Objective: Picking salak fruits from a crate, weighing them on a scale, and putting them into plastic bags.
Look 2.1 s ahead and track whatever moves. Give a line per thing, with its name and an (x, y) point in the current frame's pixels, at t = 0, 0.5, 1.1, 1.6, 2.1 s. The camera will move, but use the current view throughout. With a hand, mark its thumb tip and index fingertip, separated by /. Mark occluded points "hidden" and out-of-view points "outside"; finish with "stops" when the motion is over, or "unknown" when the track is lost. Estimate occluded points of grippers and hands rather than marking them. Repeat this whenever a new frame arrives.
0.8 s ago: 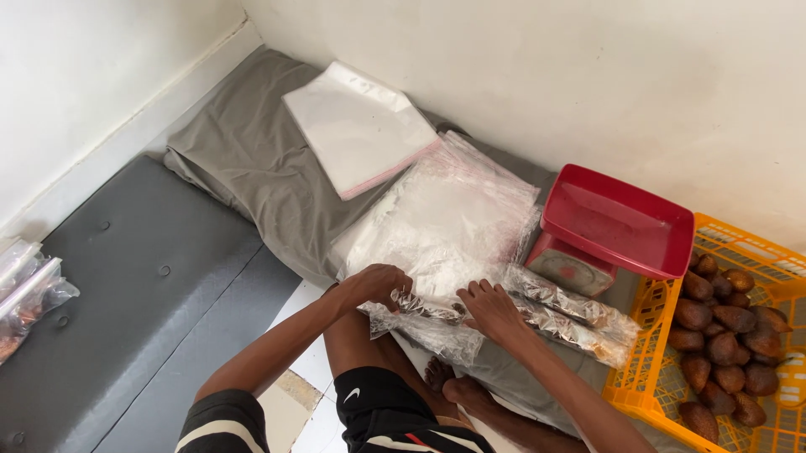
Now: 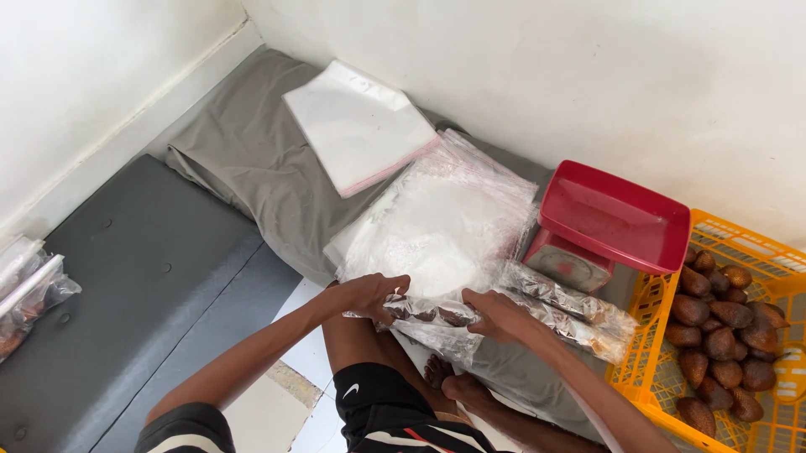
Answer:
plastic-wrapped pack of salak fruits: (432, 315) (442, 307) (453, 341) (509, 359) (541, 348)
left hand: (389, 325)/(399, 296) (400, 321)/(409, 305) (419, 360)/(426, 320) (479, 368)/(478, 338) (527, 355)/(525, 303)
right hand: (473, 331)/(471, 311) (485, 319)/(481, 279) (485, 363)/(505, 358) (535, 395)/(559, 385) (584, 372)/(584, 352)

